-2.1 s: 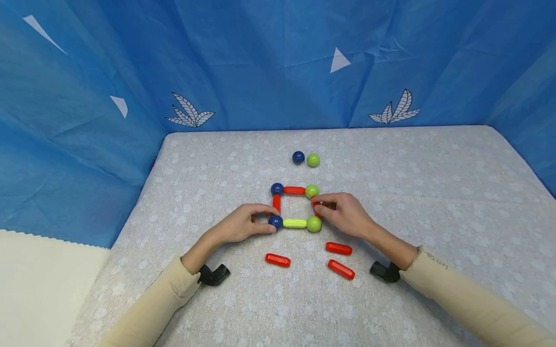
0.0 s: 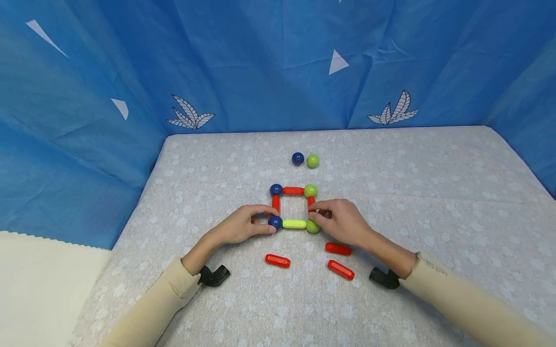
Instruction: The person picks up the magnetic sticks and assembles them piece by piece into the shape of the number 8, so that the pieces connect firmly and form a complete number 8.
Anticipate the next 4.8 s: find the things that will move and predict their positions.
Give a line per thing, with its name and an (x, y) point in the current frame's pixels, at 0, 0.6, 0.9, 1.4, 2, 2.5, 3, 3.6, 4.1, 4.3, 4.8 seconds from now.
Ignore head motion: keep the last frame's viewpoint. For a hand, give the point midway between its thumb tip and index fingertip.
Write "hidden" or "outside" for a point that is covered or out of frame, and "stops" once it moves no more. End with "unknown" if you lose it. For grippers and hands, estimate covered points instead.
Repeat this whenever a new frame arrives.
red magnetic stick: (277, 261) (277, 261) (277, 261) (277, 261) (278, 260) (276, 260) (272, 242) (267, 237) (275, 241) stops
left hand: (277, 226) (277, 226) (276, 225) (272, 249) (276, 264) (277, 266) (273, 245) (266, 236) (273, 243) stops
right hand: (309, 216) (309, 228) stops

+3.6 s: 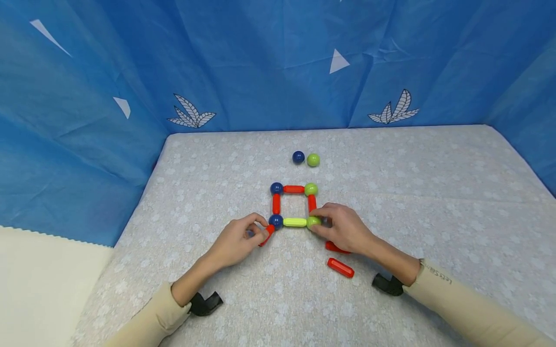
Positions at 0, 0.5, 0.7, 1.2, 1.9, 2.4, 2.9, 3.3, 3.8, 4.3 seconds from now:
blue magnetic ball: (298, 157) (298, 157) (298, 157) (298, 157) (298, 157) (298, 157) (298, 157) (298, 158) (294, 156) (277, 174)
left hand: (267, 234) (273, 242) (273, 242) (274, 242) (271, 200) (296, 152) (299, 156) (298, 158) (294, 156) (277, 172)

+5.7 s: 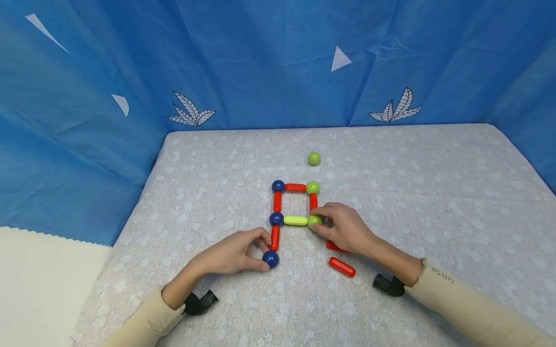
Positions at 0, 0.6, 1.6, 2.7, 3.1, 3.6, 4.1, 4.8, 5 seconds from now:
red magnetic stick: (342, 267) (342, 267) (342, 267) (342, 267) (341, 266) (339, 266) (315, 262) (297, 260) (296, 260)
right hand: (310, 225) (310, 225) (310, 225) (330, 263) (339, 274) (336, 272) (313, 268) (294, 264) (293, 265)

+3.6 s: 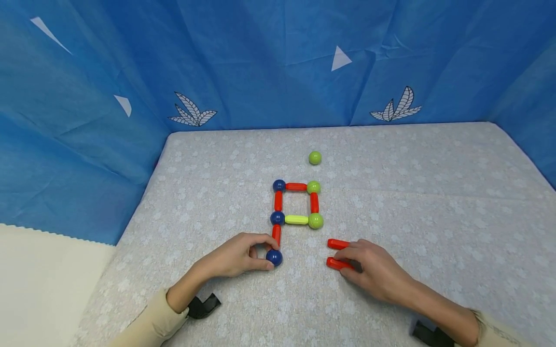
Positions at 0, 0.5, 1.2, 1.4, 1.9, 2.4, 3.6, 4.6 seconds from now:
red magnetic stick: (340, 265) (316, 260) (298, 258) stops
right hand: (337, 270) (314, 266) (295, 263) (294, 264) (292, 266) (292, 266) (314, 166) (314, 155)

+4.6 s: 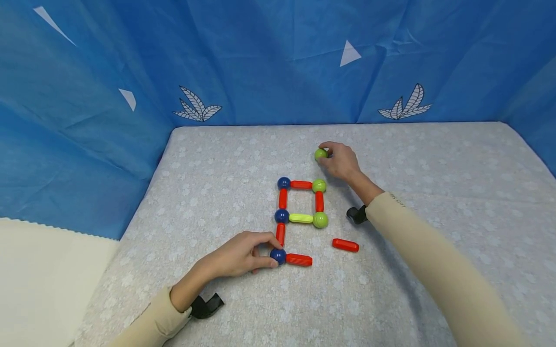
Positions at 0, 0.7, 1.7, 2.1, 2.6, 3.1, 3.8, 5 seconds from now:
green magnetic ball: (321, 155) (320, 157) (328, 235) (327, 250) (325, 258) (322, 260) stops
right hand: (320, 153) (319, 157) (325, 240) (324, 256) (323, 265) (320, 266) (318, 267) (336, 252)

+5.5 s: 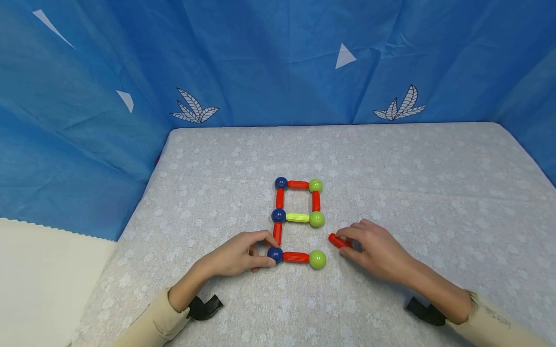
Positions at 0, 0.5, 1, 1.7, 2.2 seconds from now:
red magnetic stick: (339, 242) (336, 241) (328, 235) (324, 237) (319, 239)
right hand: (337, 249) (337, 246) (328, 236) (324, 237) (318, 241)

